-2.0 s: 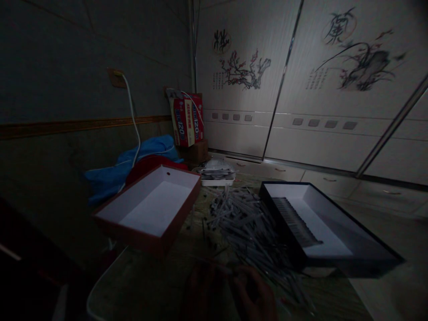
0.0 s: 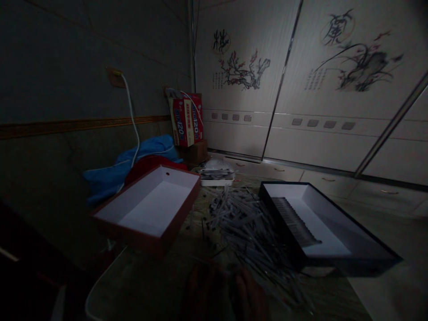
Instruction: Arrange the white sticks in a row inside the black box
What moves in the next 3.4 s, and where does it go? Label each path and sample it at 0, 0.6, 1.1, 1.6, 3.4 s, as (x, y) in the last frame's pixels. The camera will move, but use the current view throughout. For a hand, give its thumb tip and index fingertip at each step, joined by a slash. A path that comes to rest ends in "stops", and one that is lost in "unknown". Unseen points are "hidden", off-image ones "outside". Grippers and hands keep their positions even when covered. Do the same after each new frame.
clear plastic pen stick: (215, 267) (216, 266) (216, 267) (216, 268) (196, 263)
left hand: (217, 274)/(214, 269) (218, 275)/(211, 267) (213, 271)/(210, 267) (212, 265)/(211, 263) (194, 261)/(195, 259)
right hand: (237, 283)/(230, 278) (237, 281)/(230, 278) (238, 286)/(230, 277) (236, 282)/(230, 273) (221, 263)/(211, 260)

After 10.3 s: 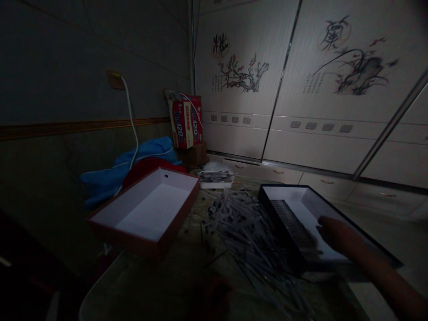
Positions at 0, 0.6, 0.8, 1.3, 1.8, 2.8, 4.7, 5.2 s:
clear plastic pen stick: hidden hidden hidden (224, 277) (195, 252) (190, 258) hidden (208, 264)
thin dark pen refill: (215, 259) (215, 259) (215, 259) (215, 259) (214, 257) (210, 275) hidden hidden
right hand: (320, 229)/(319, 230) (248, 279)/(236, 268) (248, 276)/(240, 271) (238, 269)/(231, 270) (217, 270)/(209, 274) (224, 279)/(214, 280) (228, 260)/(220, 258) (223, 258)/(216, 255)

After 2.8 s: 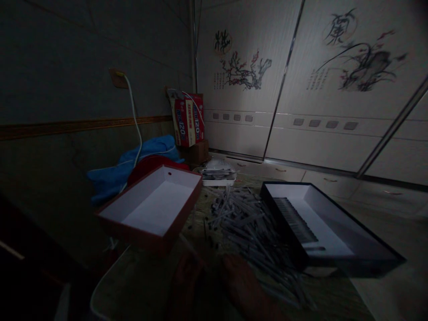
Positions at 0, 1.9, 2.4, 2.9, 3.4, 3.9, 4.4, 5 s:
clear plastic pen stick: (194, 251) hidden (212, 258) (222, 257) (218, 256) (221, 259) stops
right hand: (227, 273)/(218, 273) (231, 254)/(223, 253) (227, 252)/(219, 249) (246, 268)/(243, 267) (241, 270)/(239, 268) (249, 275)/(243, 268) (246, 273)/(239, 275) (246, 274)/(240, 274)

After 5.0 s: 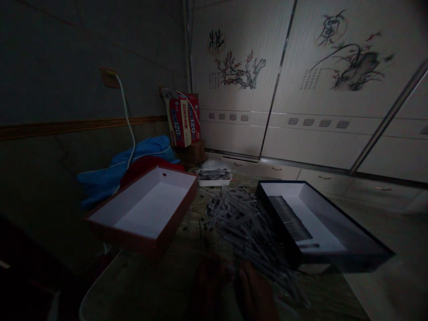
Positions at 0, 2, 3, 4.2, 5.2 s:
clear plastic pen stick: (217, 262) (208, 259) (218, 258) (222, 256) (227, 265)
left hand: (224, 265)/(225, 264) (214, 263)/(216, 263) (226, 266)/(223, 257) (217, 265)/(219, 255) (212, 274)/(217, 262)
right hand: (241, 275)/(235, 275) (263, 298)/(255, 288) (252, 270)/(241, 266) (255, 259)/(250, 255) unknown

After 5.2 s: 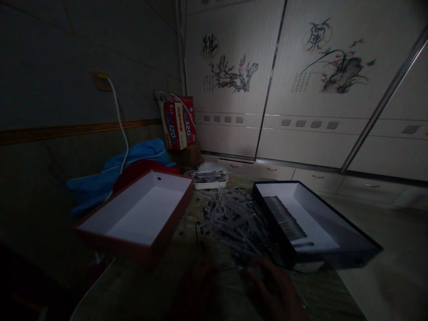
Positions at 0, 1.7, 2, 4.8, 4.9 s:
clear plastic pen stick: (224, 268) (236, 291) (237, 294) (297, 224) (298, 226)
left hand: (209, 279)/(214, 267) (231, 303)/(233, 286) (234, 306)/(235, 288) unknown

